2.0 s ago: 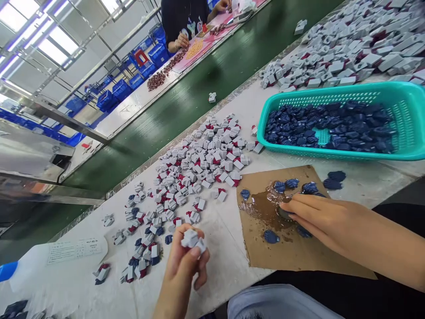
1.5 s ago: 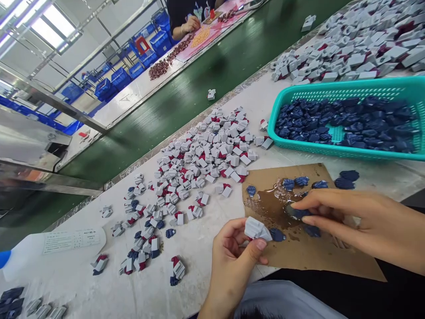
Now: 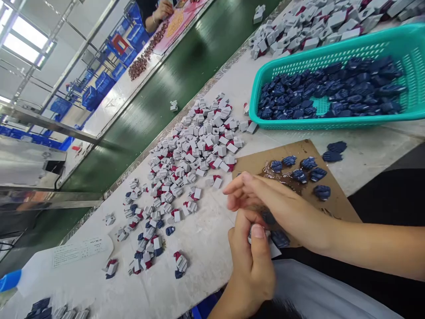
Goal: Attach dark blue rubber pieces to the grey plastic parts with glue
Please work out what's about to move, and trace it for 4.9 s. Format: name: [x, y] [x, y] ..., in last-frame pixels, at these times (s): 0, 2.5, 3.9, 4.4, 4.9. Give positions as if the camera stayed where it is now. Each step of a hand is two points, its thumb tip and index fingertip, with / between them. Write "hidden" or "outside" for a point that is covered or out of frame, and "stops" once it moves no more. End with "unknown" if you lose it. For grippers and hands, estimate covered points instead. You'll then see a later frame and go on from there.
grey plastic part: hidden [146, 137] [243, 224] [241, 224] [252, 231]
left hand: [254, 222]/[267, 234] [150, 136]/[145, 134] [253, 229]/[242, 216] [248, 231]/[245, 221] [268, 237]/[255, 228]
right hand: [241, 171]/[227, 194] [328, 111]/[326, 116] unknown

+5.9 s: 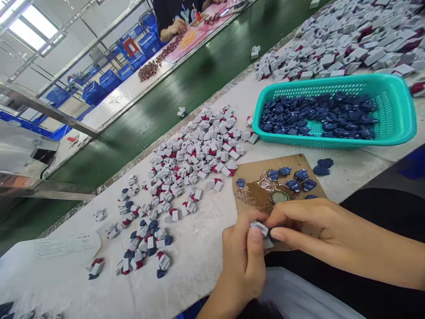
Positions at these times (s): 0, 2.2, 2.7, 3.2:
grey plastic part: hidden [154, 147] [213, 208] [244, 211]
left hand: [261, 228]/[269, 220] [152, 140]/[160, 141] [219, 211]/[212, 206] [252, 214]/[243, 204]
right hand: [269, 226]/[270, 236] [353, 114]/[322, 115] [300, 196]/[288, 188] [298, 203]/[272, 200]

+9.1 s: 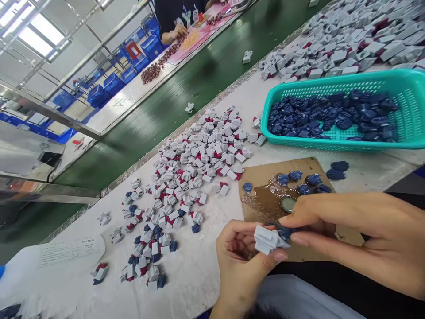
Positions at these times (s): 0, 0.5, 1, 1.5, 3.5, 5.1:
grey plastic part: [269, 240] [270, 252] [282, 249] [276, 257] hidden hidden
dark blue rubber piece: [286, 233] [282, 240] [300, 257] [291, 263] hidden hidden
grey plastic part: hidden hidden hidden hidden [171, 162] [246, 237]
left hand: [293, 256]/[263, 231] [288, 252]/[271, 222] [271, 240]/[291, 241] [256, 239]/[276, 245] [178, 163]/[174, 158] [260, 245]/[251, 233]
right hand: [295, 234]/[284, 233] [289, 244]/[288, 256] [244, 180]/[235, 211] [244, 182]/[238, 217] [314, 125]/[311, 120] [305, 210]/[283, 200]

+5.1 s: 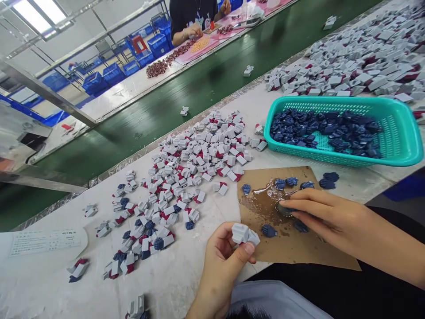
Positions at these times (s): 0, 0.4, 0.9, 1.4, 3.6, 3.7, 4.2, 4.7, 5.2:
grey plastic part: [244, 235] [246, 238] [262, 247] [272, 256] [180, 238] stops
dark blue rubber piece: [287, 209] [288, 214] [290, 221] [286, 249] [189, 236] stops
grey plastic part: hidden hidden hidden hidden [131, 160] [134, 175] [195, 237] [247, 235] [262, 245]
dark blue rubber piece: hidden hidden hidden hidden hidden [336, 152] [298, 214] [280, 206] [290, 224]
left hand: [259, 241]/[248, 232] [261, 245]/[246, 229] [281, 254]/[263, 237] [289, 262]/[278, 242] [134, 146]/[141, 154] [136, 160]/[144, 173] [196, 225]/[202, 224] [261, 243]/[247, 229] [272, 253]/[263, 233]
right hand: [300, 213]/[280, 202] [303, 208]/[281, 207] [300, 221]/[289, 212] [301, 249]/[287, 247] [332, 136]/[323, 136] [348, 137]/[325, 145] [304, 215]/[289, 208] [299, 211]/[288, 217] [288, 220]/[296, 230]

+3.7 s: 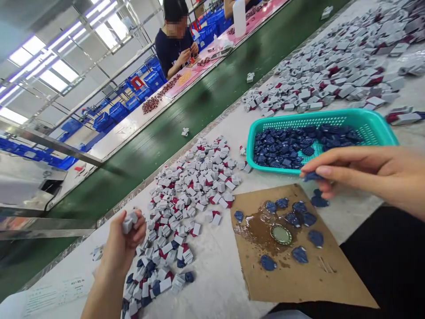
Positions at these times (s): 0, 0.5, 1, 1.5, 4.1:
grey plastic part: [130, 222] [187, 286] [239, 278] [254, 290] hidden
dark blue rubber piece: [312, 176] [290, 247] [278, 233] [279, 264] hidden
left hand: [130, 207]/[140, 216] [186, 272]/[195, 267] [250, 289]/[241, 269] [265, 300]/[254, 275] [145, 171]/[141, 169]
right hand: [315, 165]/[304, 167] [295, 248]/[282, 239] [295, 239]/[288, 246] [273, 261]/[287, 268] [294, 156]/[288, 152]

